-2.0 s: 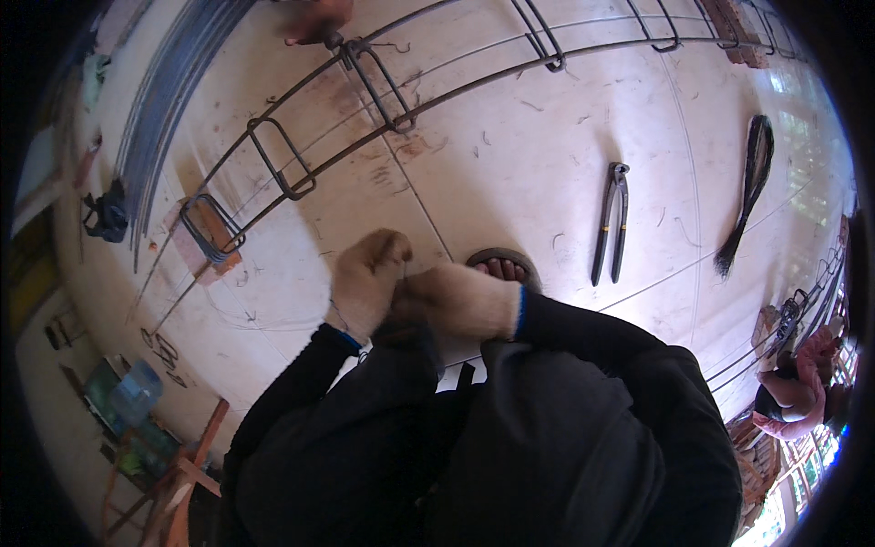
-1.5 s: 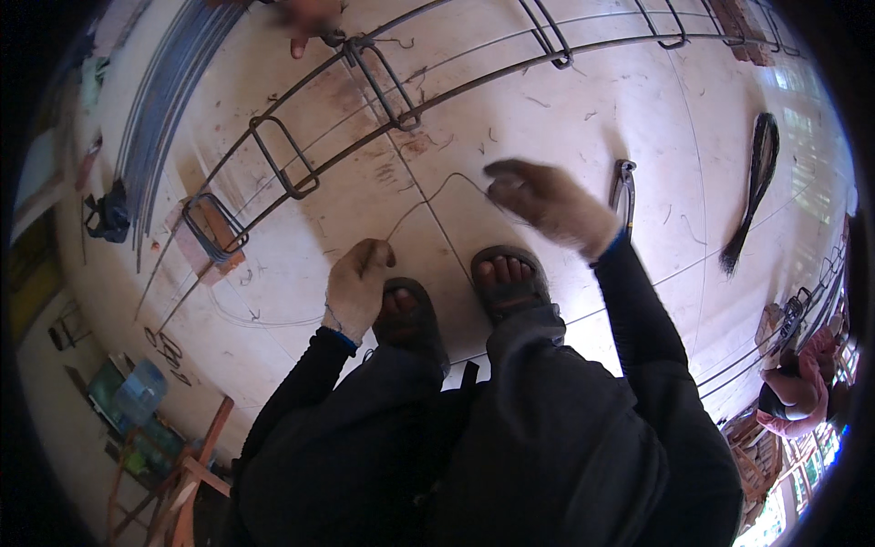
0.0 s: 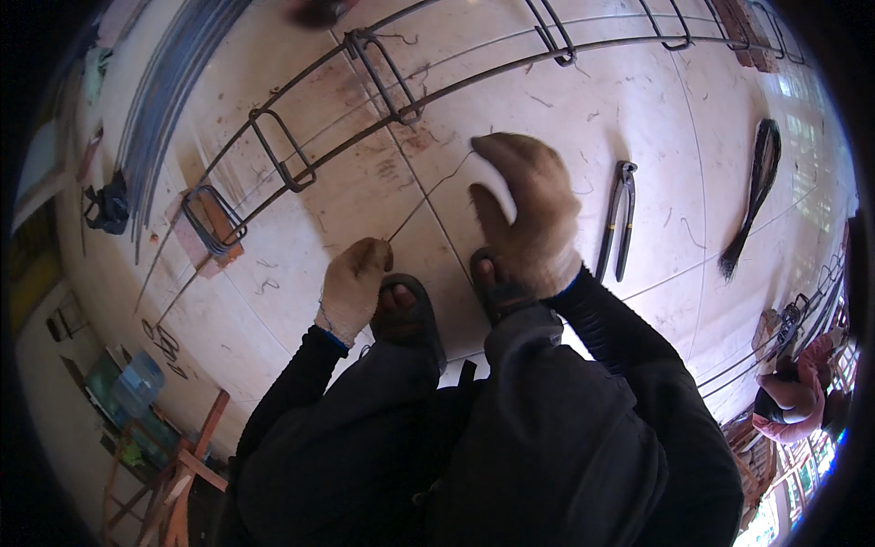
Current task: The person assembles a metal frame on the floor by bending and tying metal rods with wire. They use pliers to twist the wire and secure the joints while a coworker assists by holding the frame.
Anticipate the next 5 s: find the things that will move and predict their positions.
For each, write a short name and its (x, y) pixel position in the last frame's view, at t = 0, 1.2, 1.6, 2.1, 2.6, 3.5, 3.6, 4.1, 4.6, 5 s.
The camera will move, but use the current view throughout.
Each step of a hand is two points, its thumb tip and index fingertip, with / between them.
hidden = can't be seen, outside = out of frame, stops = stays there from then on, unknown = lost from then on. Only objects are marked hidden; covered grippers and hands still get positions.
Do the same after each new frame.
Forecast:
thin bent tie wire: (427, 196) (430, 204) (431, 197) (442, 233) (441, 219) (419, 257) (433, 244) (441, 224) (436, 209) (435, 199)
left hand: (382, 247)/(382, 265) (382, 249)/(381, 258) (384, 251)/(386, 268) (409, 249)/(405, 257) (394, 249)/(387, 260) (389, 243)/(384, 263) (390, 243)/(386, 264) (366, 235)/(367, 257) (343, 227)/(347, 249) (355, 235)/(357, 256)
right hand: (473, 195)/(470, 146) (515, 160)/(511, 154) (545, 161)/(539, 107) (479, 242)/(474, 233) (510, 217)/(508, 199) (470, 276)/(462, 259) (477, 256)/(471, 237) (512, 225)/(518, 212) (527, 245)/(522, 206) (519, 212)/(520, 200)

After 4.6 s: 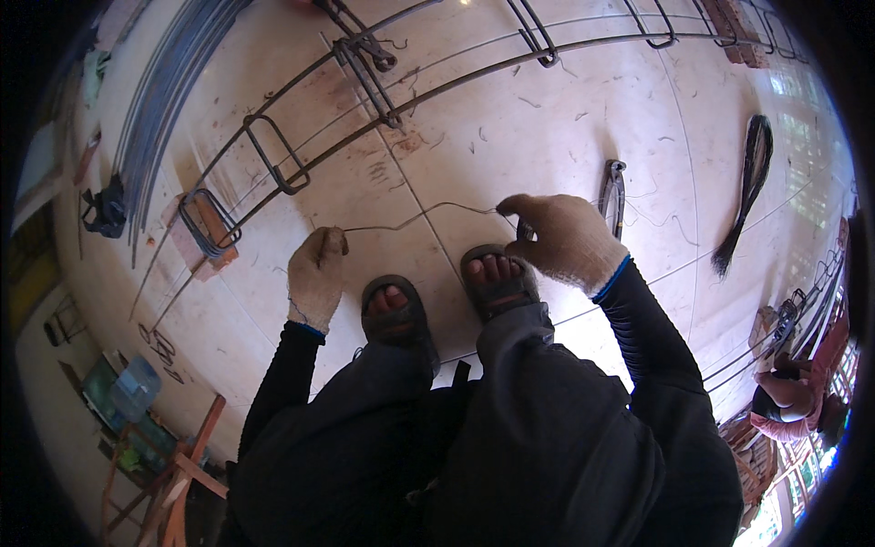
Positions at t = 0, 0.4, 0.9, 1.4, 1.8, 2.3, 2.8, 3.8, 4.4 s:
thin bent tie wire: (425, 211) (424, 201) (441, 210) (453, 241) (415, 265) (503, 221) (414, 205) (444, 249) (428, 232)
left hand: (335, 229)/(339, 251) (347, 237)/(349, 257) (397, 235)/(395, 226) (418, 264)/(418, 255) (362, 262)/(365, 257) (382, 283)/(372, 260) (369, 262)/(378, 265) (403, 288)/(407, 301) (395, 280)/(386, 251)
right hand: (515, 245)/(509, 207) (506, 212)/(507, 201) (491, 223)/(489, 213) (482, 241)/(486, 234) (466, 254)/(465, 247) (430, 278)/(430, 269) (429, 266)/(422, 242) (513, 149)/(468, 150) (485, 156)/(454, 170)

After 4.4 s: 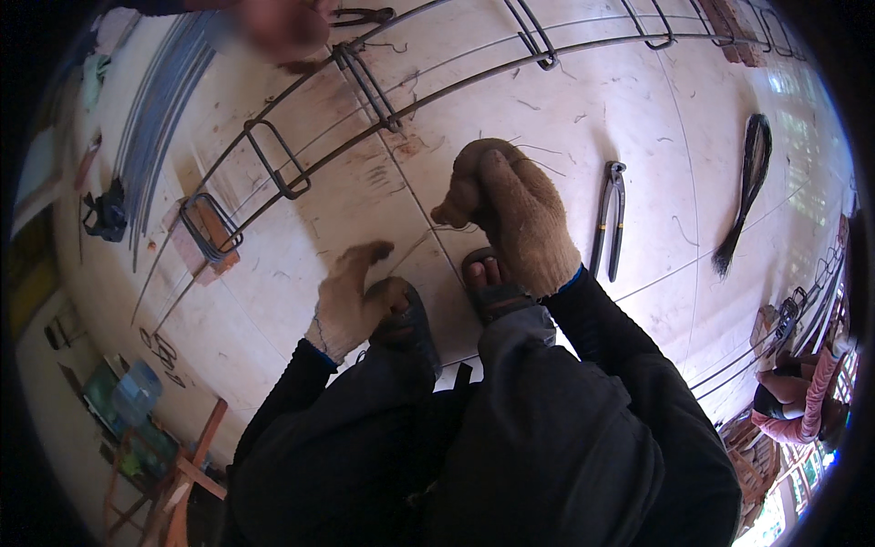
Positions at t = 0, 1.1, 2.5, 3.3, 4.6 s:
thin bent tie wire: (427, 235) (401, 203) (411, 217) (418, 221) (396, 234)
left hand: (395, 284)/(386, 255) (397, 241)/(402, 224) (404, 245)/(412, 239) (395, 227)/(419, 238) (385, 222)/(397, 232)
right hand: (482, 160)/(452, 173) (450, 191)/(467, 129) (463, 176)/(464, 162) (431, 220)/(428, 205) (412, 235)/(398, 214)

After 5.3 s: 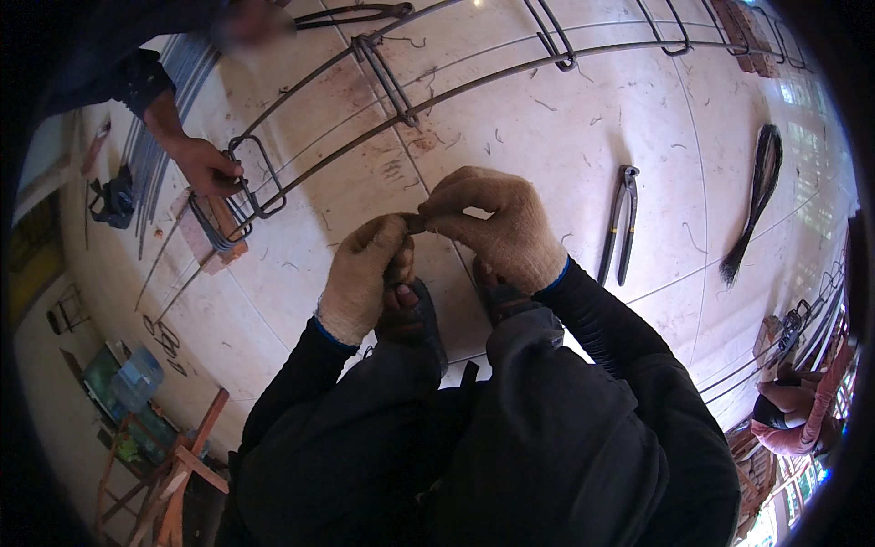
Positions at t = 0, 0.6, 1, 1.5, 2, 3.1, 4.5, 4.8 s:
thin bent tie wire: (420, 223) (420, 216) (418, 245) (412, 222) (426, 216) (415, 250) (336, 300) (343, 284)
left hand: (391, 216)/(414, 225) (391, 219)/(408, 219) (387, 227)/(409, 237) (391, 218)/(399, 220) (412, 226)/(418, 236) (393, 245)/(398, 245) (321, 344)/(328, 346) (321, 344)/(334, 356)
right hand: (435, 228)/(427, 212) (433, 224)/(429, 204) (425, 244)/(419, 223) (422, 234)/(421, 215) (449, 222)/(449, 211) (443, 258)/(440, 255) (363, 240)/(359, 272) (364, 232)/(360, 230)

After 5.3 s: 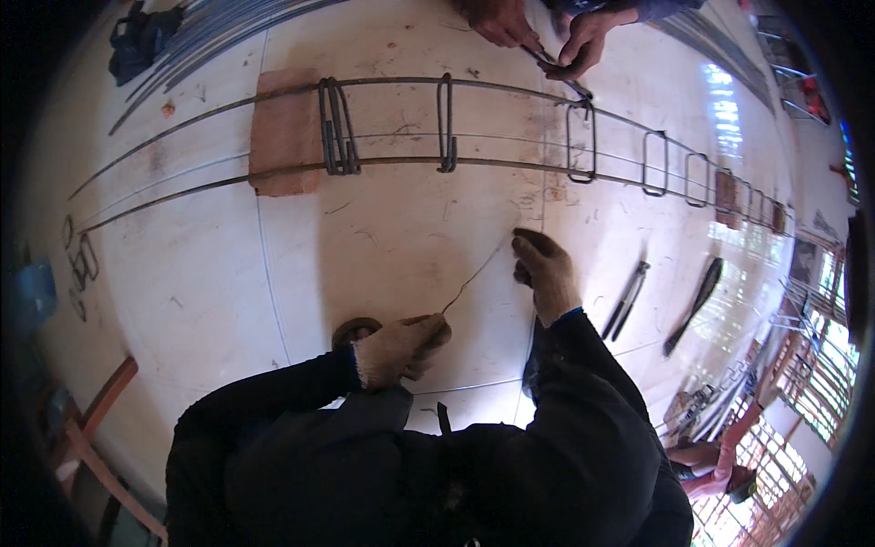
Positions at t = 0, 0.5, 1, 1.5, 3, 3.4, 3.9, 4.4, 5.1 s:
thin bent tie wire: (466, 284) (448, 264) (431, 247) hidden (439, 284) (425, 283) (434, 257) (415, 248) (424, 202)
left hand: (438, 356)/(436, 350) (473, 373)/(482, 383) (437, 349)/(438, 339) (386, 344)/(375, 341) (429, 330)/(426, 335) (419, 311)/(410, 332) (411, 180)/(400, 156) (439, 152)/(443, 124) (431, 139)/(419, 129)
right hand: (515, 238)/(509, 235) (480, 283)/(479, 281) (434, 249)/(423, 260) (444, 295)/(446, 284) (460, 249)/(450, 253) (442, 262)/(425, 267) (446, 232)/(432, 230) (427, 214)/(411, 216) (432, 214)/(412, 208)

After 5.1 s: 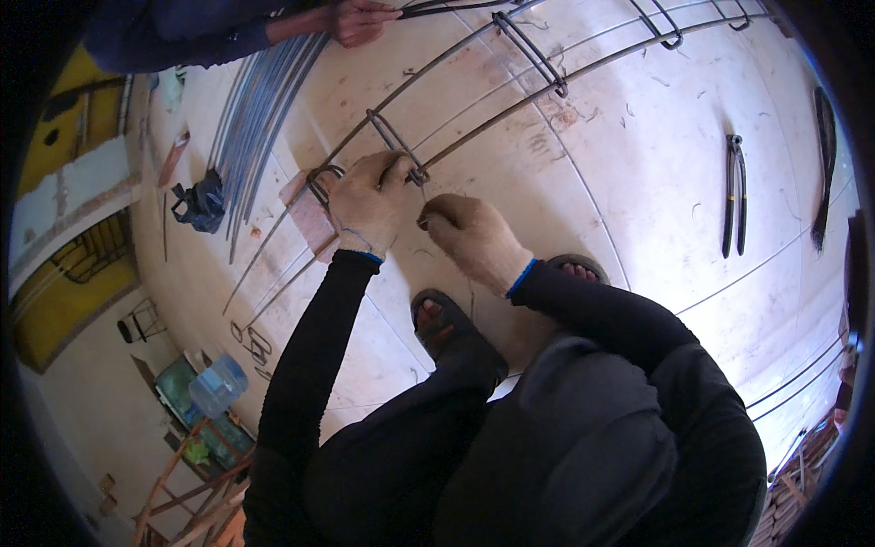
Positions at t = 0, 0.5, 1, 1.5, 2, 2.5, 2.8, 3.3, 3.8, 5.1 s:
thin bent tie wire: (428, 215) (396, 228) (402, 220) (407, 235) (406, 251) (404, 281) (383, 287) (354, 282) (348, 270) (394, 244)
left hand: (404, 162)/(397, 158) (407, 170)/(398, 165) (405, 160)/(405, 163) (407, 174)/(399, 168) (408, 185)/(410, 181) (418, 182)/(416, 181) (410, 180)/(416, 176) (399, 169)/(394, 167) (402, 170)/(399, 173) (409, 187)/(405, 195)
right hand: (435, 224)/(427, 222) (389, 225)/(394, 217) (409, 221)/(416, 215) (420, 172)/(418, 161) (424, 160)/(423, 158) (422, 149)/(424, 144) (424, 159)/(421, 159) (435, 179)/(422, 181) (434, 195)/(423, 188) (416, 191)/(415, 191)

